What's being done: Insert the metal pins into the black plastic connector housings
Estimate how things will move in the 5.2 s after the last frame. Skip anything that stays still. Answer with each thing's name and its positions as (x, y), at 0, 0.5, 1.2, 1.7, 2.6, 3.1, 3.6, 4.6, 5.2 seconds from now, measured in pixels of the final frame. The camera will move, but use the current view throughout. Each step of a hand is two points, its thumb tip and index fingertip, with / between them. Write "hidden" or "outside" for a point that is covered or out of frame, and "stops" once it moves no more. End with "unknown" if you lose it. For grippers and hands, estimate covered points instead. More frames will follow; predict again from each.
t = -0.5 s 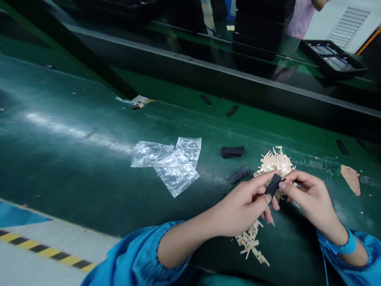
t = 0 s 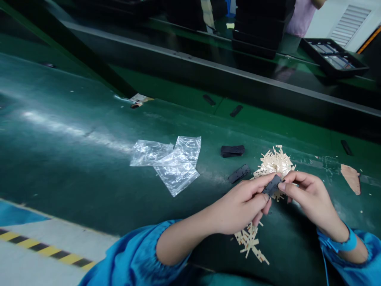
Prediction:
black plastic connector housing: (272, 186) (270, 181) (274, 180) (274, 186) (274, 189) (277, 199) (277, 187) (311, 140) (311, 140)
left hand: (266, 199)/(285, 177) (267, 192)/(281, 169) (272, 179)/(278, 176) (273, 184)/(279, 181) (270, 188)/(279, 185) (276, 195)/(281, 196) (269, 187)/(284, 183) (260, 207)/(260, 207) (267, 198)/(266, 206)
right hand: (277, 185)/(283, 191) (280, 181)/(281, 185) (275, 188)/(278, 189) (275, 191)/(278, 196) (288, 184)/(291, 190) (285, 192)/(288, 192) (276, 188)/(281, 185) (272, 218)/(271, 217) (272, 212)/(273, 213)

